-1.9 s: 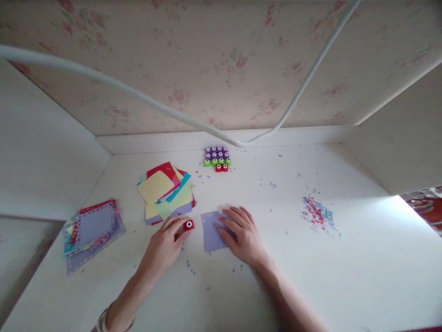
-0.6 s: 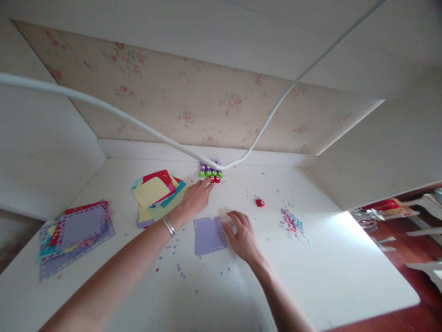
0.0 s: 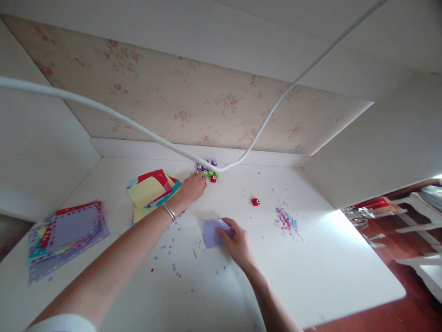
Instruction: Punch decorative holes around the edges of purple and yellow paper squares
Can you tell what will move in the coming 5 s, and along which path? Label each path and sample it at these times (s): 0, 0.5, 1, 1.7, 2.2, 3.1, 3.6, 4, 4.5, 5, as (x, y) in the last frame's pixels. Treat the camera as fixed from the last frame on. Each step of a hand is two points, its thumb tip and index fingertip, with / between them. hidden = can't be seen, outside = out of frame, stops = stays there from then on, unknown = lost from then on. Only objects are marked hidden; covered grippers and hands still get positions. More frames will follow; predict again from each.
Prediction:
purple paper square: (217, 232) (214, 220) (211, 222) (208, 222) (207, 222) (204, 224) (205, 218) stops
red craft punch: (205, 179) (191, 223) (189, 223) (190, 223) (190, 222) (192, 224) stops
left hand: (204, 183)/(205, 184) (192, 224)/(197, 219) (190, 227)/(191, 219) (190, 228)/(193, 220) (191, 229)/(193, 220) (191, 231)/(195, 221) (191, 230)/(194, 221) (190, 230)/(193, 219) (194, 221)/(193, 224) (195, 221)/(193, 226)
right hand: (220, 229)/(220, 220) (218, 219)/(216, 215) (214, 224)/(212, 220) (212, 224)/(209, 220) (210, 226)/(207, 221) (210, 233)/(205, 224) stops

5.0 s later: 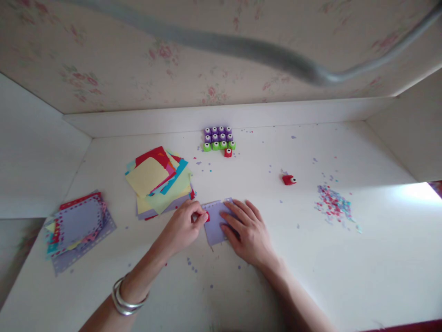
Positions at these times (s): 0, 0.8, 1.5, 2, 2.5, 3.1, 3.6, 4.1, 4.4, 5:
purple paper square: (218, 221) (217, 238) (206, 287) (206, 287) (206, 287) (206, 287) (206, 287) (232, 241) (238, 242) (224, 253)
red craft punch: (207, 217) (188, 225) (234, 241) (282, 180) stops
red craft punch: (228, 152) (228, 152) (228, 152) (228, 152) (228, 152) (237, 168) (212, 234) (207, 232) (207, 231) (207, 227)
left hand: (206, 213)/(205, 220) (188, 236)/(191, 223) (212, 257)/(213, 242) (201, 256)/(207, 251) (201, 254)/(207, 251) (221, 255)/(228, 242) (212, 245)/(214, 229) (207, 242)/(208, 227) (207, 241)/(210, 230) (203, 237)/(204, 224)
right hand: (227, 226)/(221, 216) (227, 229)/(221, 218) (246, 248)/(239, 241) (287, 187)/(284, 182) (251, 181)/(248, 171) (237, 171)/(235, 164) (214, 245)/(207, 222) (241, 229)/(256, 204) (248, 228)/(250, 215) (240, 228)/(240, 219)

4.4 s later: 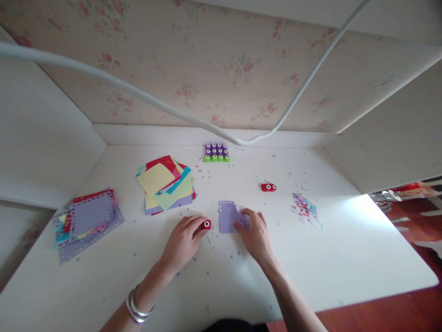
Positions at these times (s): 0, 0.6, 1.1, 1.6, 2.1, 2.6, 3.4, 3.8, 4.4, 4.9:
purple paper square: (233, 217) (225, 217) (224, 218) (221, 221) (221, 217) (226, 210) (231, 204) (231, 204) (230, 205) hidden
right hand: (239, 222)/(240, 212) (233, 218)/(233, 214) (231, 219)/(232, 214) (231, 222)/(230, 216) (228, 226)/(231, 206) (224, 231)/(222, 218) stops

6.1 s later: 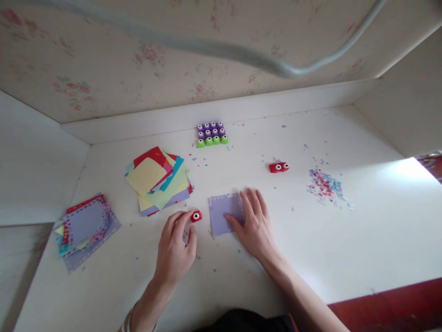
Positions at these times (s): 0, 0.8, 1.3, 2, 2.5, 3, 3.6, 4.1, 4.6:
purple paper square: (226, 214) (235, 245) (233, 248) (234, 246) (236, 251) (238, 261) (238, 265) (234, 256) (229, 245)
left hand: (193, 226)/(195, 213) (217, 237)/(219, 228) (211, 238)/(213, 239) (216, 239)/(214, 234) (217, 241)/(214, 243) (218, 245)/(216, 250) (214, 256)/(215, 256) (213, 250)/(214, 252) (218, 244)/(220, 246)
right hand: (232, 216)/(238, 195) (243, 227)/(243, 206) (240, 228)/(240, 207) (238, 229)/(238, 212) (240, 237)/(238, 224) (241, 250)/(239, 242) (245, 241)/(246, 229) (241, 232)/(240, 216) (221, 257)/(209, 239)

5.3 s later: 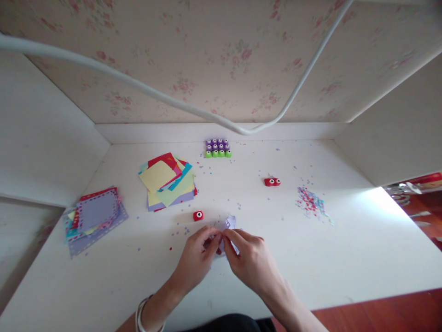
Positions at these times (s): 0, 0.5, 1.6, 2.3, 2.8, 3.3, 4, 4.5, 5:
purple paper square: (227, 232) (226, 234) (234, 201) (235, 203) (224, 208) (224, 212) stops
left hand: (222, 235)/(224, 241) (221, 229)/(222, 231) (198, 223)/(195, 209) (205, 218)/(204, 208) stops
right hand: (227, 239)/(222, 247) (232, 239)/(226, 240) (227, 208)/(224, 197) (239, 205)/(245, 215) (227, 208)/(231, 219) (227, 212)/(230, 223) (227, 213)/(231, 223) (227, 210)/(230, 219) (225, 215)/(228, 222)

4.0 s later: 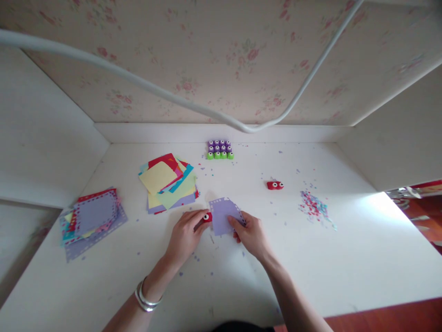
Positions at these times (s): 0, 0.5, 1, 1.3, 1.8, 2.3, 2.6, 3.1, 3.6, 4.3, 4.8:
red craft punch: (207, 218) (208, 218) (207, 218) (207, 218) (209, 215) (210, 215) (211, 213) (213, 213) (213, 214) (206, 218) (196, 219)
left hand: (208, 223)/(210, 211) (208, 223)/(212, 213) (209, 224)/(210, 212) (206, 223)/(208, 213) (207, 223)/(209, 213) (206, 222)/(209, 211) (208, 217)/(209, 209) (211, 212)/(209, 218) (210, 211)/(209, 218) (206, 223)/(210, 216) (196, 225)/(195, 213)
right hand: (230, 217)/(233, 227) (229, 214)/(233, 223) (227, 220)/(230, 227) (231, 219)/(234, 200) (228, 223)/(225, 210) (227, 223)/(225, 210) (227, 223)/(225, 210) (227, 223)/(225, 210) (227, 224)/(225, 210) (227, 225)/(225, 212) (231, 223)/(228, 209)

